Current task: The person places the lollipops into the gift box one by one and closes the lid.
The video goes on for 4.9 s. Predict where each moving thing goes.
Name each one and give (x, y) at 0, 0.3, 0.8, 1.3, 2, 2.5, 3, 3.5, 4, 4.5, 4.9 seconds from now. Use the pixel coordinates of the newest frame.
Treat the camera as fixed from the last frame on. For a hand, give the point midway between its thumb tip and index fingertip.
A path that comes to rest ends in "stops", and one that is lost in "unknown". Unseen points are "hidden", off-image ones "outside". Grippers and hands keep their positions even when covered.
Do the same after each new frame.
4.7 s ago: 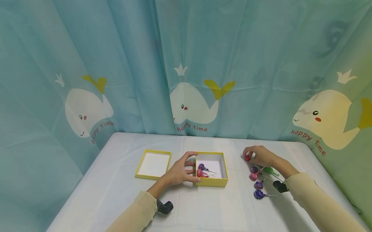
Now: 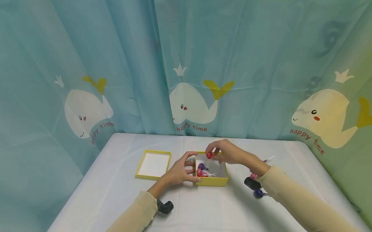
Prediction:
red lollipop: (210, 155) (207, 156) (208, 161) (207, 162) stops
right hand: (209, 158) (206, 160) (206, 164) (203, 164) (203, 165) (208, 161) (222, 153) (244, 155) (264, 159) (268, 167) (268, 170)

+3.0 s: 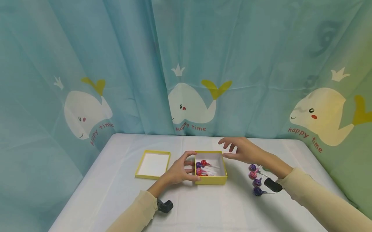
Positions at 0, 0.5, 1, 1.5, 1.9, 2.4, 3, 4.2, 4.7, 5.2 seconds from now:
green lollipop: (267, 167) (267, 167) (267, 167) (267, 166) (266, 166) (267, 167) (267, 160) (223, 146) (207, 154) (201, 163)
right hand: (221, 152) (242, 154) (263, 158) (266, 165) (266, 168) (266, 169) (267, 162) (222, 148) (207, 156) (200, 165)

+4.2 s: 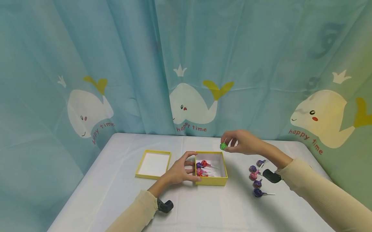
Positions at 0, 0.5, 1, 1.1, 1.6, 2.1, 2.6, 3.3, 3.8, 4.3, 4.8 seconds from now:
green lollipop: (224, 146) (208, 155) (201, 164) stops
right hand: (223, 148) (208, 156) (200, 165) (200, 166) (201, 168) (202, 169) (203, 167) (228, 154) (251, 156) (259, 165) (261, 167)

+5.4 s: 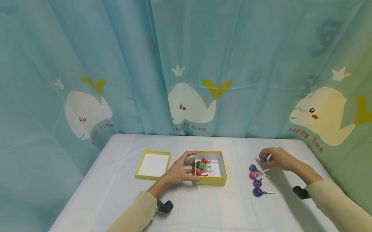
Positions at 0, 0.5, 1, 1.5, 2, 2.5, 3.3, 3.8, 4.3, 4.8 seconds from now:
purple lollipop: (263, 159) (257, 152) (240, 146) (222, 150) (207, 159) (202, 170) (202, 172) (202, 172) (203, 172) (205, 174)
right hand: (262, 164) (256, 155) (240, 149) (221, 153) (206, 162) (201, 173) (200, 176) (200, 175) (200, 175) (204, 168)

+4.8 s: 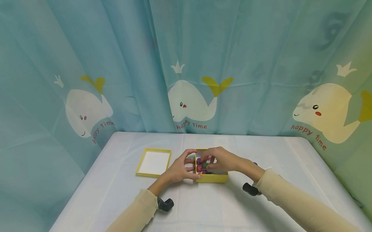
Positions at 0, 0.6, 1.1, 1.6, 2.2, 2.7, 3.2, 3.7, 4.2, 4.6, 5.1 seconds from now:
purple lollipop: (255, 164) (255, 164) (255, 164) (255, 164) (255, 164) (254, 165) (254, 165) (252, 156) (244, 147) (233, 144) (215, 145)
right hand: (204, 166) (219, 156) (230, 157) (246, 160) (253, 166) (254, 168) (254, 168) (251, 159) (243, 150) (233, 146) (215, 147)

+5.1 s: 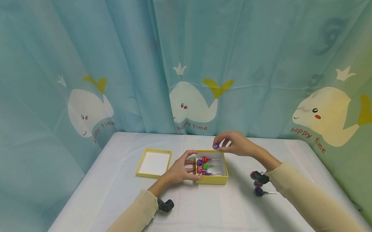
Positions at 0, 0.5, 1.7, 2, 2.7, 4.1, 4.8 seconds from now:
purple lollipop: (216, 146) (208, 153) (204, 161) stops
right hand: (216, 148) (207, 155) (202, 163) (202, 163) (204, 161) (246, 171) (254, 178)

